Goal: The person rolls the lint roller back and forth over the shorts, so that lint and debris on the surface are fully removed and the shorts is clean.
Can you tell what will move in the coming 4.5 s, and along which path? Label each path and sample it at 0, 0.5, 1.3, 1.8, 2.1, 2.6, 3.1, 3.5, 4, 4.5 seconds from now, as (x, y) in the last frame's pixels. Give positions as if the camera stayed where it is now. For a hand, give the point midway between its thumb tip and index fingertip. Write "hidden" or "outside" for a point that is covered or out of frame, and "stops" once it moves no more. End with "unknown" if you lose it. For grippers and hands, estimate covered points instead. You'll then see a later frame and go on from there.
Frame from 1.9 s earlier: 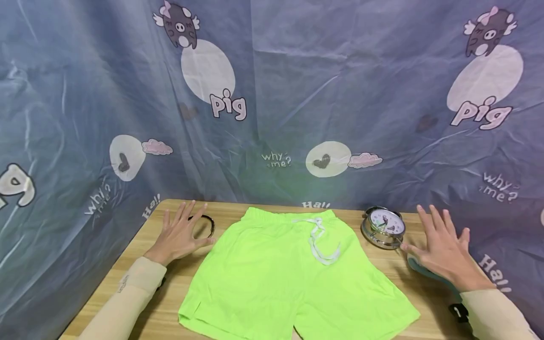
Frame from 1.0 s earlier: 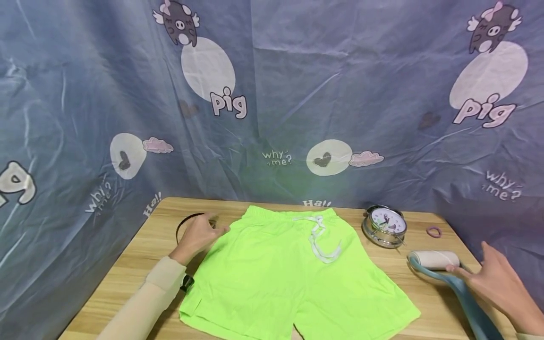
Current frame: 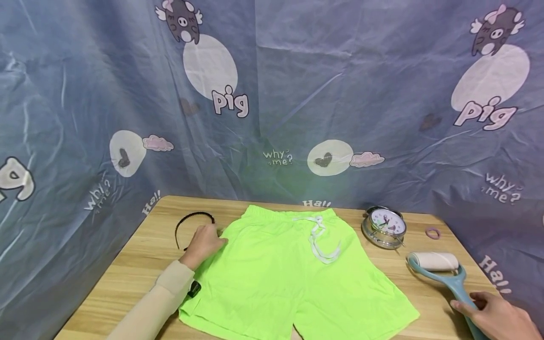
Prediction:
blue-handled lint roller: hidden hidden (463, 247) (399, 204) (356, 191) (297, 185) (263, 206) (260, 219) (259, 218) (264, 216)

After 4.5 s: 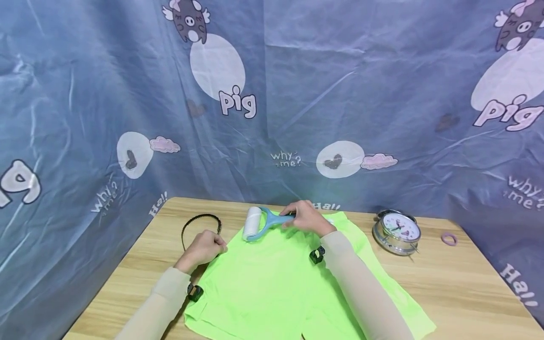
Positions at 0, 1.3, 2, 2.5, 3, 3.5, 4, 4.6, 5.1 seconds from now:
blue-handled lint roller: (272, 219) (300, 219) (310, 220) (321, 219) (329, 220) (337, 220) (352, 221) (369, 224) (376, 224)
right hand: (285, 224) (315, 223) (327, 224) (338, 224) (347, 224) (355, 223) (371, 225) (389, 228) (397, 229)

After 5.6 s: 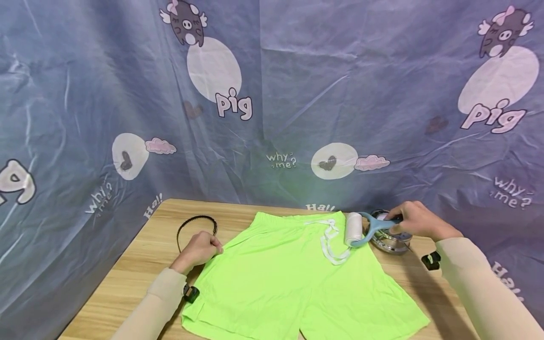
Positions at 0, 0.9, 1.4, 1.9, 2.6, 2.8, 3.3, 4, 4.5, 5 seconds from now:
blue-handled lint roller: (375, 225) (377, 225) (339, 211) (269, 218) (242, 246) (241, 250) (240, 253) (243, 253) (251, 254) (259, 255)
left hand: (224, 254) (226, 255) (222, 262) (217, 270) (211, 272) stops
right hand: (396, 229) (397, 230) (360, 217) (286, 225) (258, 251) (256, 255) (255, 260) (258, 261) (267, 262) (276, 262)

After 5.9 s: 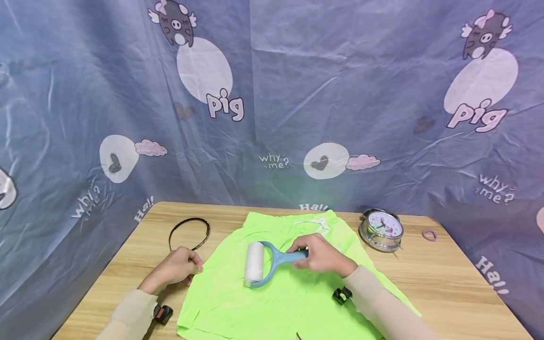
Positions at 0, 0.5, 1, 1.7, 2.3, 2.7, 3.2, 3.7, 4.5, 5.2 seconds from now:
blue-handled lint roller: (278, 258) (287, 259) (293, 259) (306, 261) (317, 262) (327, 263) (334, 262) (351, 265) (369, 268) (387, 271)
right hand: (295, 265) (305, 266) (311, 267) (324, 269) (337, 271) (346, 271) (354, 270) (371, 273) (390, 275) (411, 279)

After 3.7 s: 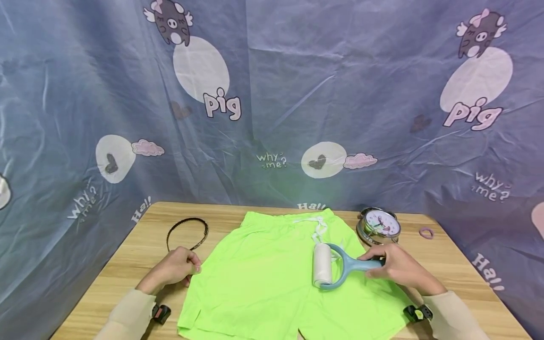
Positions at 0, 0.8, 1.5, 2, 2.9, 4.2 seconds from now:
blue-handled lint roller: (348, 263) (367, 266) (385, 269) (396, 271) (426, 277) (242, 271)
left hand: (201, 274) (201, 274) (201, 273) (201, 274) (201, 274) (200, 292)
right hand: (369, 271) (387, 273) (408, 277) (422, 278) (454, 288) (266, 277)

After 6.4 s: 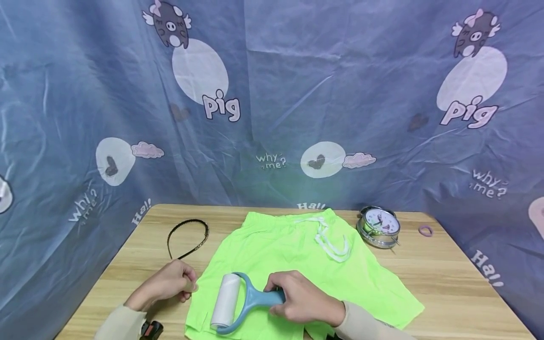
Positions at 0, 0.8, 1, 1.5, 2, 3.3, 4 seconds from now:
blue-handled lint roller: (253, 297) (280, 299) (290, 301) (311, 304) (323, 306) (351, 306) (375, 308)
right hand: (273, 309) (303, 310) (314, 312) (335, 316) (348, 317) (378, 318) (405, 321)

